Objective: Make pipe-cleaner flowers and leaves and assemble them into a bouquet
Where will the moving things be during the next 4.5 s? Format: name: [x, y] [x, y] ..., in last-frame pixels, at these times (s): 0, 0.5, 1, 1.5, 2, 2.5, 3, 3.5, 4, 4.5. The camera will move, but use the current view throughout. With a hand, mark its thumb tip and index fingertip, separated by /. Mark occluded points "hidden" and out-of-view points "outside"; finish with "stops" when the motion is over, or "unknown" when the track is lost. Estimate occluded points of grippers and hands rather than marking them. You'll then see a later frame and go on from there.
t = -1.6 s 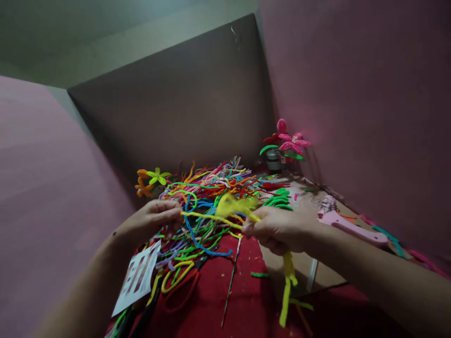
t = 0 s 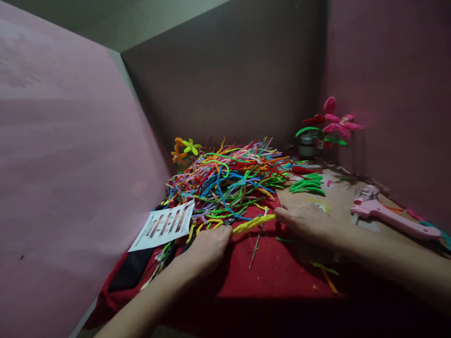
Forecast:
bunch of yellow pipe cleaners: [255, 223] [258, 236] stops
left hand: [229, 237]/[227, 241] [233, 247]/[229, 243] [231, 218]/[232, 213] [241, 178]/[240, 156] [223, 157]/[226, 154] [224, 160]/[224, 157] [235, 164]/[233, 155] [233, 175]/[235, 170] [232, 181]/[237, 176] [232, 182]/[237, 175]

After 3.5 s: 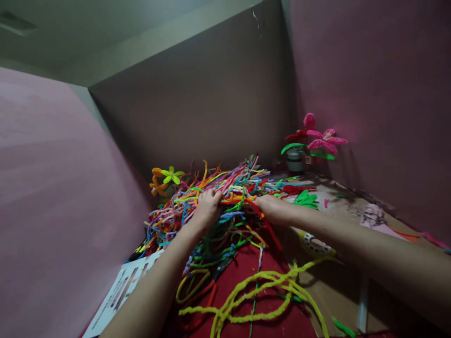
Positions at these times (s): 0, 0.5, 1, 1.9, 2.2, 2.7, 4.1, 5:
left hand: [221, 205]/[223, 199] [220, 214]/[226, 206] [220, 214]/[226, 203] [220, 214]/[224, 202] [205, 207]/[214, 198] [201, 198]/[199, 194] [205, 217]/[208, 213] [192, 209]/[199, 208]

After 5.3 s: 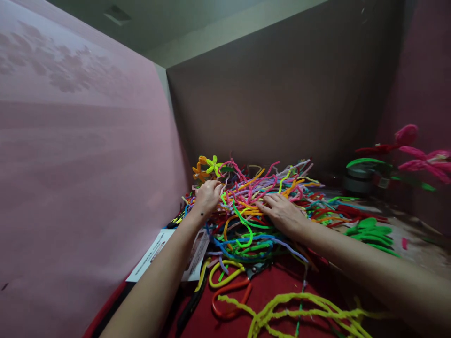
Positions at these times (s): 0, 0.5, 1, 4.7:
left hand: [221, 186]/[224, 185] [209, 184]/[213, 183] [214, 164]/[207, 160] unknown

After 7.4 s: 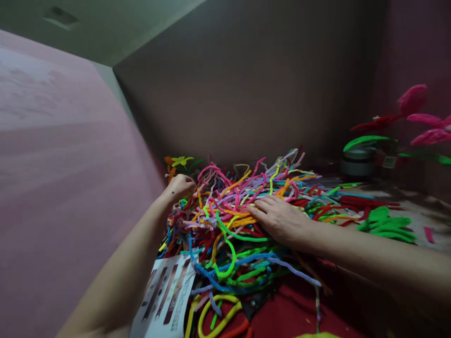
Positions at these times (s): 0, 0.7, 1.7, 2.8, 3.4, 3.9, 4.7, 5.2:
bunch of yellow pipe cleaners: [317, 335] [317, 335] [317, 335] [317, 335] outside outside [339, 246] [434, 273]
crinkled orange pipe cleaner: hidden [192, 200] [177, 175] [223, 210] [200, 184] [181, 187] [176, 186] [188, 206]
left hand: [194, 183]/[195, 186] [184, 196]/[191, 195] [194, 190]/[191, 196] [197, 264]/[205, 259] [202, 197]/[204, 202] [183, 202]/[188, 205] [173, 200]/[172, 201] [184, 214]/[184, 209]
right hand: [260, 220]/[249, 210] [269, 227]/[251, 212] [271, 226]/[250, 211] [281, 225]/[261, 205] [248, 306]/[264, 289] outside/[243, 325] [307, 256]/[306, 251] [378, 212]/[371, 223]

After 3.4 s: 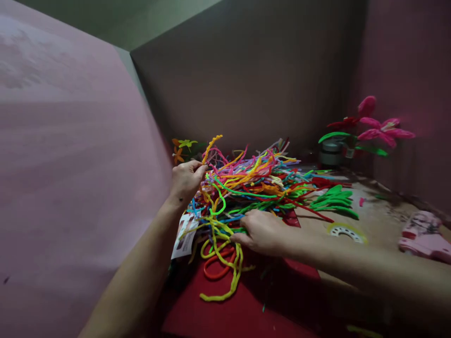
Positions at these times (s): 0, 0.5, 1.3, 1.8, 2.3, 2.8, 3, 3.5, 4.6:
bunch of yellow pipe cleaners: [229, 244] [228, 259] [282, 183] [325, 197] [296, 177] [382, 158] outside [374, 175] [313, 216]
crinkled orange pipe cleaner: [206, 158] [193, 157] [185, 160] [192, 178] hidden hidden hidden hidden hidden
pale yellow pipe cleaner: hidden hidden hidden hidden [273, 171] [325, 130] [387, 82] [297, 256] [289, 234]
left hand: [206, 166]/[207, 172] [194, 167]/[196, 171] [183, 171]/[181, 172] [189, 184]/[189, 181] [259, 184]/[262, 177] [257, 185]/[258, 176] [256, 176]/[258, 171] [320, 249]/[323, 237] [312, 236]/[292, 250]
right hand: [234, 233]/[245, 229] [225, 259]/[229, 251] [269, 194]/[270, 194] [310, 171]/[305, 176] [282, 175]/[287, 179] unknown

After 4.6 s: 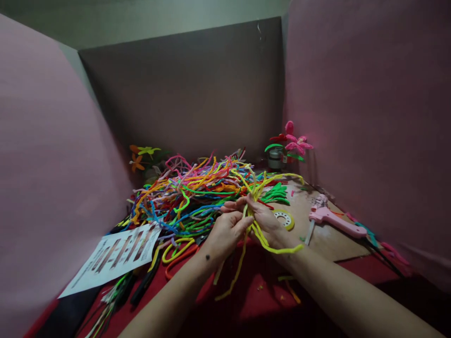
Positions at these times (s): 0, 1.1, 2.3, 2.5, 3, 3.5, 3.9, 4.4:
bunch of yellow pipe cleaners: [252, 202] [254, 212] [244, 215] [243, 212] [238, 196] stops
left hand: [254, 218]/[242, 232] [254, 225]/[249, 235] [202, 169]/[199, 164] [212, 184]/[210, 178] [199, 173]/[199, 173] [207, 177]/[209, 173] [212, 182]/[215, 182] [179, 158]/[181, 162]
right hand: [245, 193]/[241, 203] [253, 196]/[239, 199] [239, 199]/[228, 209] [239, 196]/[227, 205] [233, 183]/[225, 182] [235, 185]/[226, 185] stops

